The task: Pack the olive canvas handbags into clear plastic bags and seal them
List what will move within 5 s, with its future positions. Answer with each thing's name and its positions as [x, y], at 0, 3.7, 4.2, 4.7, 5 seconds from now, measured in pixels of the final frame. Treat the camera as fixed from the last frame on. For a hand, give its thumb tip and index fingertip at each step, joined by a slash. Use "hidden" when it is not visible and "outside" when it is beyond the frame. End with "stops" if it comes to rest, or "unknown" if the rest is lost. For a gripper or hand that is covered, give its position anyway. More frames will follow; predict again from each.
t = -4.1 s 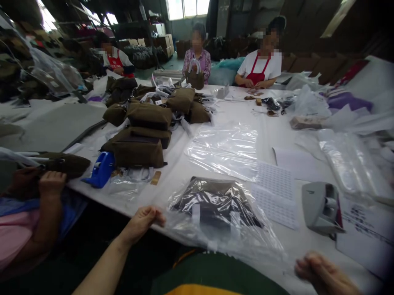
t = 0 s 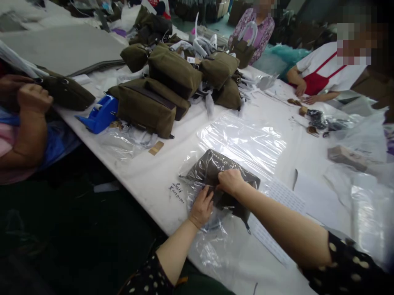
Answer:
olive canvas handbag: [222, 180] hidden [221, 190] [225, 199] [221, 195]
clear plastic bag: [217, 205] hidden [209, 199] [215, 208] [209, 204]

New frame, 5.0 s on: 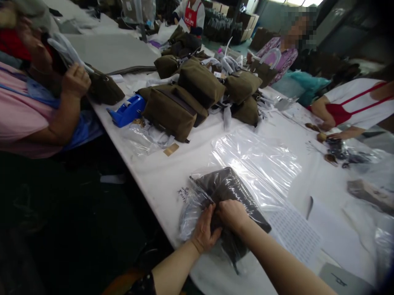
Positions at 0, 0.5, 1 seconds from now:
olive canvas handbag: [233, 206] [235, 209] [258, 211]
clear plastic bag: [219, 213] [226, 214] [249, 215]
left hand: [218, 229]/[212, 208] [205, 221]/[203, 205] [217, 205]/[221, 211]
right hand: [219, 211]/[222, 214] [264, 214]/[267, 201] [251, 246]/[245, 235]

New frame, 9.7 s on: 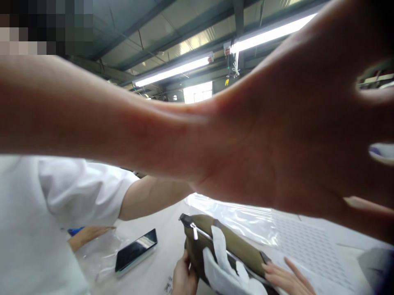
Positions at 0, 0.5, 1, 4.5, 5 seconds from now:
olive canvas handbag: hidden [220, 269] [228, 277] [255, 292] outside

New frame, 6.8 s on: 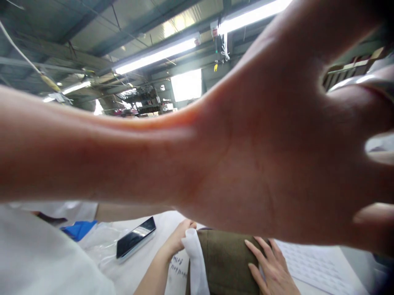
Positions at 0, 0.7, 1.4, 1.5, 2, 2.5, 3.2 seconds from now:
olive canvas handbag: [228, 264] [234, 284] [242, 271] [238, 268] [238, 263] [239, 274] outside
right hand: [254, 265]/[247, 243] [263, 270]/[253, 254] [258, 258]/[247, 242] [255, 256]/[242, 237] [237, 250]/[234, 226] [235, 230]/[239, 225] [240, 269]/[243, 256]

